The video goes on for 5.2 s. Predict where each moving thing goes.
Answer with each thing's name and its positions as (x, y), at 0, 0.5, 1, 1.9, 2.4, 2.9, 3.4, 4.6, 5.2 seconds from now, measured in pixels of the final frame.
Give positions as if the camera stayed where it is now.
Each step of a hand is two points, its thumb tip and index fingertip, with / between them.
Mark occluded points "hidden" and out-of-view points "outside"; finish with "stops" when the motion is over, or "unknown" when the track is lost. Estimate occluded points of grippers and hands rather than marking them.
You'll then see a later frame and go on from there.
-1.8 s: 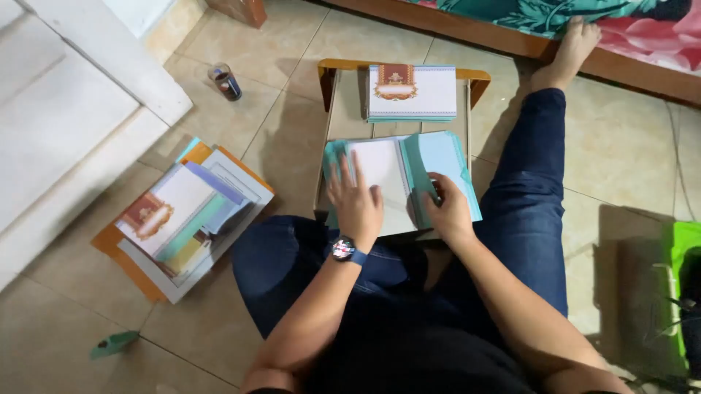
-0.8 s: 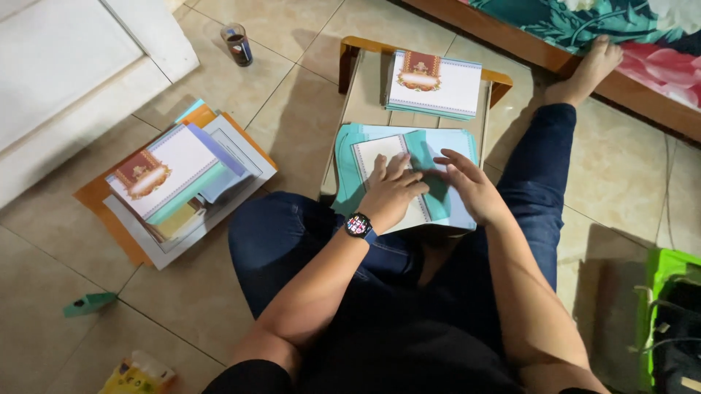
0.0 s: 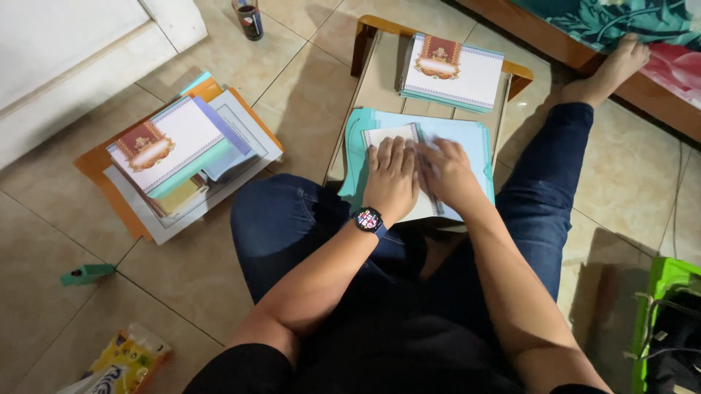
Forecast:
teal and white invitation card: (401, 173) (401, 169) (463, 161) (461, 66) stops
teal and white invitation card: (432, 153) (432, 153) (432, 153) (433, 158) (434, 166) (404, 166) (409, 175) (442, 134) (413, 172)
left hand: (416, 173)/(412, 148) (433, 193)/(423, 154) (438, 168)/(428, 176) (444, 187)/(443, 158) (426, 180)/(435, 158) (409, 175)/(411, 149) (420, 193)/(432, 165) (403, 118)/(395, 119) (412, 165)/(421, 135)
right hand: (425, 167)/(417, 144) (435, 204)/(436, 171) (484, 159)/(508, 122) (481, 183)/(500, 168) (440, 213)/(453, 178) (425, 153)/(426, 125) (489, 161)/(486, 141) (502, 161)/(494, 145) (430, 190)/(429, 186)

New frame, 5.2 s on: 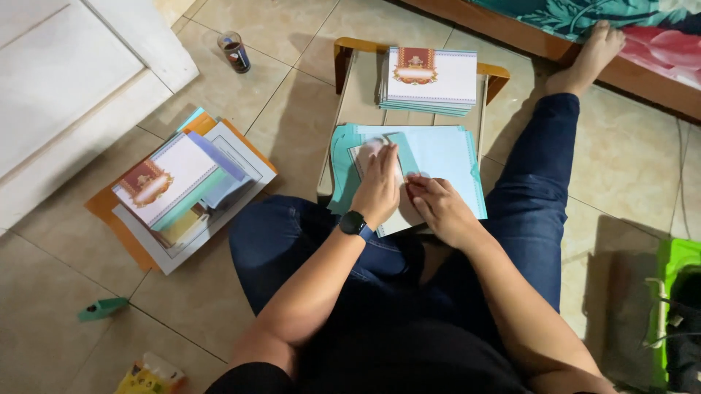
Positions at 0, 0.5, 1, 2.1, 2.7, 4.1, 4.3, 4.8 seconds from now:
teal and white invitation card: (390, 184) (391, 186) (396, 180) (390, 179) (435, 69) (430, 68) stops
teal and white invitation card: (427, 170) (427, 170) (427, 170) (427, 170) (427, 170) (384, 172) (382, 172) (390, 173)
left hand: (392, 176)/(397, 147) (394, 180)/(399, 169) (411, 185)/(420, 183) (408, 233)/(417, 210) (399, 79)/(384, 55) (390, 177)/(393, 152) (391, 180)/(395, 153) (398, 194)/(409, 163)
right hand: (410, 198)/(411, 195) (406, 177)/(411, 147) (438, 171)/(429, 160) (447, 191)/(435, 177) (460, 67)/(488, 46) (409, 155)/(406, 129) (414, 191)/(412, 161) (489, 176)/(474, 170)

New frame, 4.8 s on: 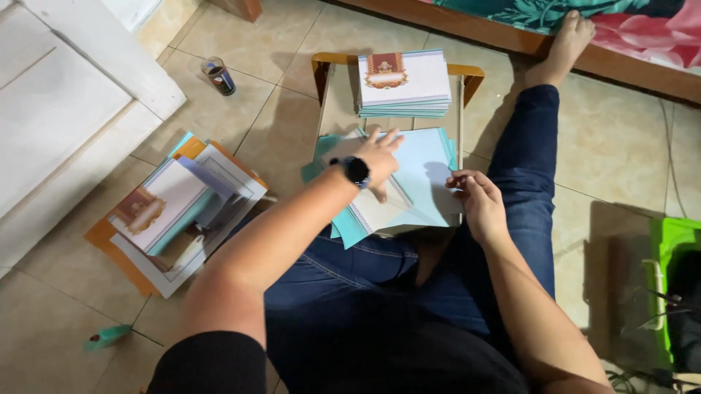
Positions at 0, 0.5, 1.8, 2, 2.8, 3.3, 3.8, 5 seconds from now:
teal and white invitation card: (370, 184) (382, 176) (394, 181) (403, 182) (379, 182) (376, 180) (377, 177) hidden
left hand: (383, 203)/(392, 171) (357, 173)/(330, 145) (401, 192)/(414, 182) (402, 197)/(421, 193) (401, 183)/(400, 165) (410, 203)/(409, 182) (399, 205)/(397, 202) (376, 77)/(367, 70)
right hand: (468, 178)/(454, 173) (415, 185)/(421, 169) (436, 179)/(435, 161) (438, 182)/(445, 159) (411, 190)/(404, 161) (412, 207)/(410, 178) (442, 183)/(439, 159) (437, 74)/(437, 63)

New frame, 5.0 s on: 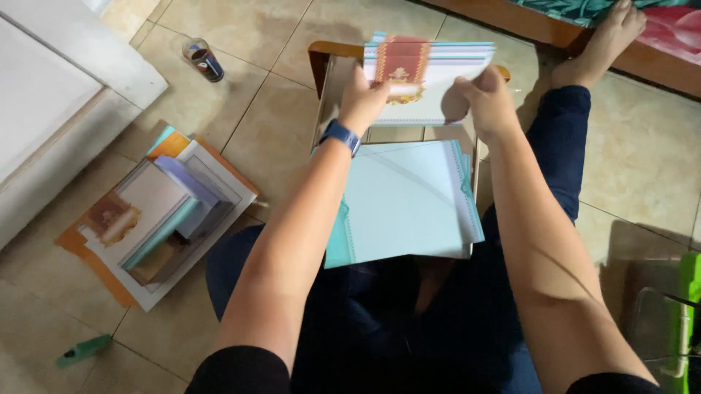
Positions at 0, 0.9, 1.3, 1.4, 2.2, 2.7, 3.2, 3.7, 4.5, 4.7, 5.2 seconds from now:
stack of folded invitation cards: (427, 81) (417, 189) (415, 191) (416, 192) (416, 87) stops
teal and white invitation card: (401, 201) (401, 201) (401, 201) (401, 201) (401, 201) (401, 201) (401, 201) (384, 230) (362, 226) (366, 224) (373, 232)
left hand: (385, 81)/(375, 71) (370, 194)/(363, 164) (371, 191)/(352, 167) (370, 194)/(348, 169) (414, 265)/(412, 213) (423, 272)/(420, 222) (418, 271)/(412, 216) (413, 272)/(409, 226) (381, 222)/(386, 196) (381, 221)/(381, 192) (394, 240)/(406, 199)
right hand: (459, 81)/(459, 67) (462, 189)/(472, 167) (452, 191)/(457, 179) (451, 192)/(458, 180) (460, 89)/(467, 83) (465, 216)/(483, 196) (460, 222)/(489, 190) (467, 224)/(476, 207) (408, 203)/(400, 188) (405, 199)/(395, 168) (453, 215)/(441, 198)

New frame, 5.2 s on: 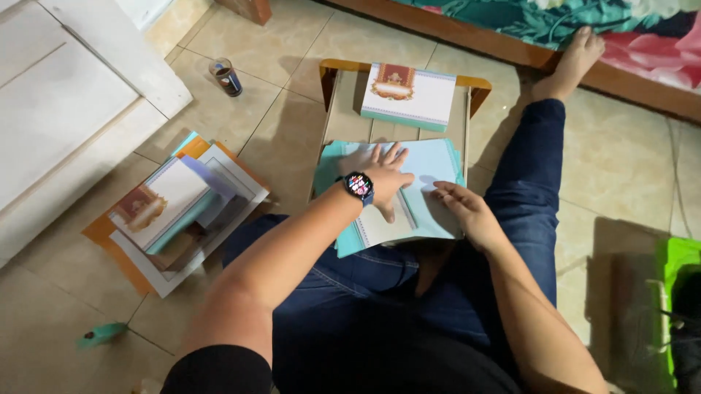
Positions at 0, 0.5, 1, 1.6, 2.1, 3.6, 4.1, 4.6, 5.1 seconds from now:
teal and white invitation card: (375, 204) (398, 177) (388, 180) (390, 184) (442, 177) (380, 195) (378, 196) (405, 144) (408, 87)
teal and white invitation card: hidden hidden hidden hidden (372, 191) hidden hidden (390, 207) (387, 178)
left hand: (393, 223)/(403, 188) (349, 157)/(353, 151) (349, 172)/(350, 166) (354, 184)/(356, 175) (352, 192)/(339, 155) (403, 208)/(397, 186) (411, 248)/(414, 221) (354, 141)/(360, 132) (407, 241)/(409, 192)
right hand: (444, 196)/(433, 183) (425, 202)/(421, 186) (436, 191)/(439, 183) (424, 197)/(428, 178) (492, 183)/(494, 182) (410, 199)/(411, 185) (402, 176)/(402, 150) (437, 134)/(452, 109) (439, 88)/(465, 62)

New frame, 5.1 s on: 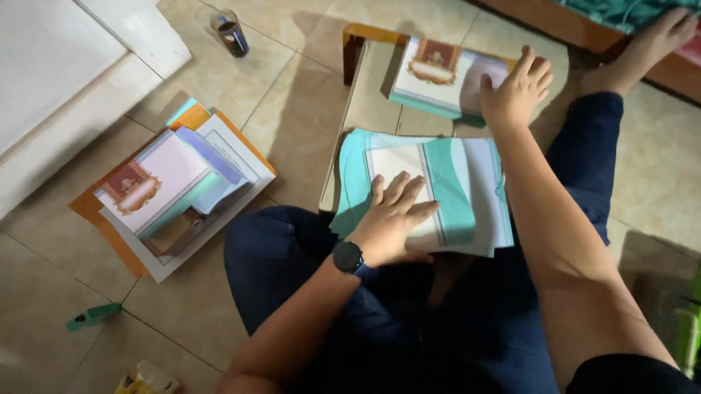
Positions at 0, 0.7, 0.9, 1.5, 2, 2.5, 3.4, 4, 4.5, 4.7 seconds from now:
teal and white invitation card: (418, 194) (400, 202) (406, 202) (417, 199) (407, 201) (406, 205) (457, 156) (455, 79) stops
teal and white invitation card: hidden (462, 198) (462, 198) (462, 198) (462, 198) (462, 198) (462, 198) (462, 198) (425, 211) (430, 210)
left hand: (430, 262)/(439, 206) (414, 214)/(417, 183) (409, 208)/(415, 178) (413, 202)/(439, 204) (420, 193)/(417, 167) (436, 271)/(441, 226) (394, 179)/(377, 141) (447, 259)/(447, 215) (448, 264)/(442, 220) (448, 247)/(437, 211)
right hand: (485, 78)/(524, 49) (433, 212)/(427, 204) (419, 193)/(423, 155) (475, 191)/(463, 182) (425, 177)/(421, 158) (462, 210)/(456, 178) (488, 144)/(503, 130) (487, 170)/(508, 165) (464, 234)/(481, 198) (474, 226)/(498, 185)

